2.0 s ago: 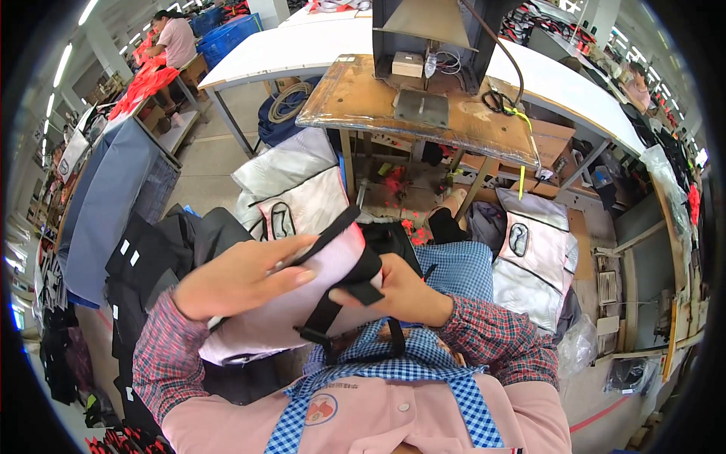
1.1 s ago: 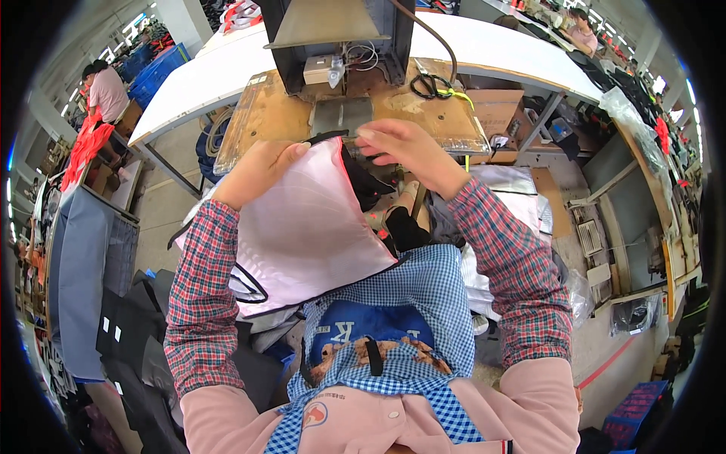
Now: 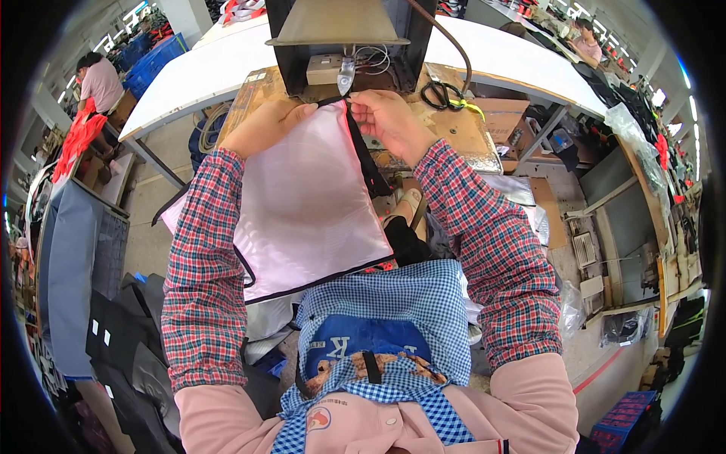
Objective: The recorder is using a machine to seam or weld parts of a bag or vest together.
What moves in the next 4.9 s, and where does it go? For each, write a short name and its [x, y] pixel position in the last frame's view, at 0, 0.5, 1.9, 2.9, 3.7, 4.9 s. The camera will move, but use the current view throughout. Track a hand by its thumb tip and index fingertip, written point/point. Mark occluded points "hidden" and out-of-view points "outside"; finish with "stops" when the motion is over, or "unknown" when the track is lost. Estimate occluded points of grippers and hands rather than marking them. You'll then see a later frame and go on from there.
white and pink bag panel with black trim: [304, 204] [306, 205] [229, 336] [310, 294] [313, 213] [304, 211]
left hand: [312, 109]/[305, 116] [313, 105]/[301, 116] [190, 243]/[192, 220] [257, 244]/[246, 241] [301, 127]/[289, 133] [280, 121]/[274, 123]
right hand: [354, 96]/[350, 102] [355, 92]/[351, 99] [269, 421]/[258, 418] [331, 244]/[318, 236] [357, 105]/[357, 117] [403, 75]/[399, 83]

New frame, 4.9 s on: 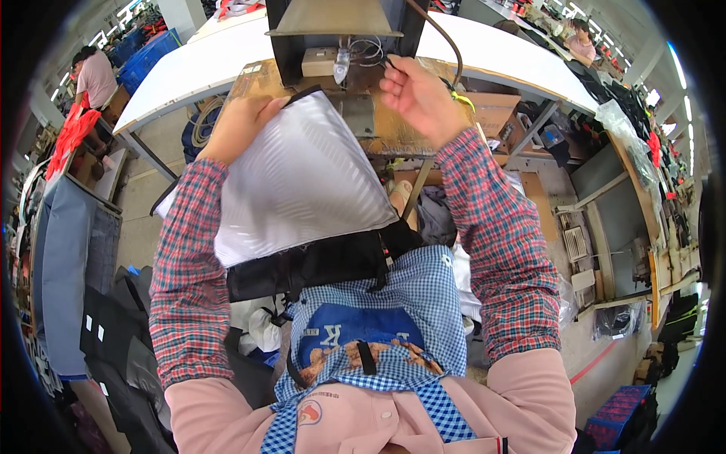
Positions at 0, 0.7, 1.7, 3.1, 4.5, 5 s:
white and pink bag panel with black trim: [301, 193] [207, 300] [427, 313] [407, 268] [400, 210] [418, 262]
left hand: [280, 105]/[273, 108] [27, 274]/[34, 235] [508, 396]/[495, 393] [328, 133]/[334, 146] [334, 66]/[335, 80] [308, 205]/[315, 158]
right hand: [399, 63]/[395, 71] [357, 254]/[363, 230] [482, 238]/[484, 234] [403, 167]/[419, 173] [402, 96]/[414, 102] [413, 156]/[415, 160]

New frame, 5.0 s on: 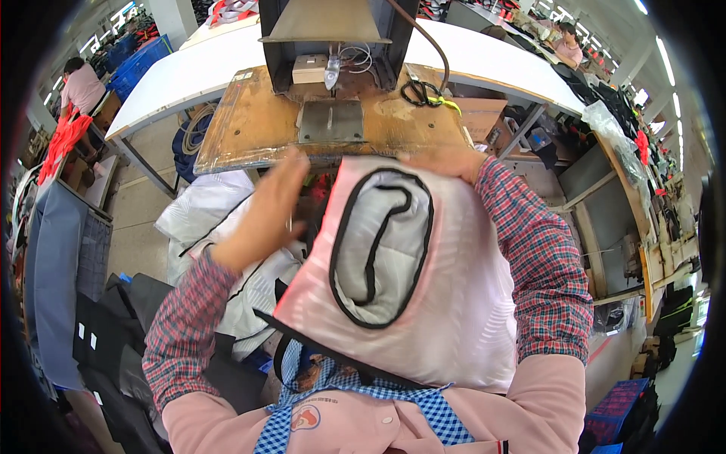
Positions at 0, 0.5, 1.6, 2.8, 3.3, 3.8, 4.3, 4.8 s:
white and pink bag panel with black trim: [408, 267] [403, 317] [374, 225] [370, 188] [370, 184] [399, 218] [580, 223] [603, 193]
left hand: [299, 212]/[306, 165] [346, 364]/[368, 349] [342, 126]/[344, 144] [323, 85]/[326, 89] [314, 76]/[318, 83] [246, 165]/[250, 186] [318, 307]/[312, 300] [317, 297]/[315, 291]
right hand: [402, 162]/[403, 167] [368, 263]/[378, 257] [394, 149]/[408, 158] [370, 91]/[385, 100] [371, 92]/[388, 99] [446, 145]/[447, 144] [659, 174]/[652, 178] [670, 186]/[668, 186]

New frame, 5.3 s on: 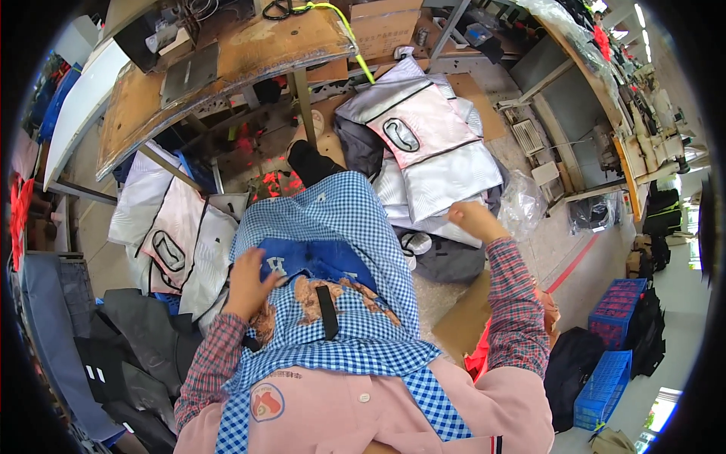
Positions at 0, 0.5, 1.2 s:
left hand: [274, 278]/[259, 255] [253, 322]/[247, 297] [220, 207]/[211, 200]
right hand: [448, 215]/[455, 217] [373, 218]/[378, 216] [343, 220]/[341, 207]

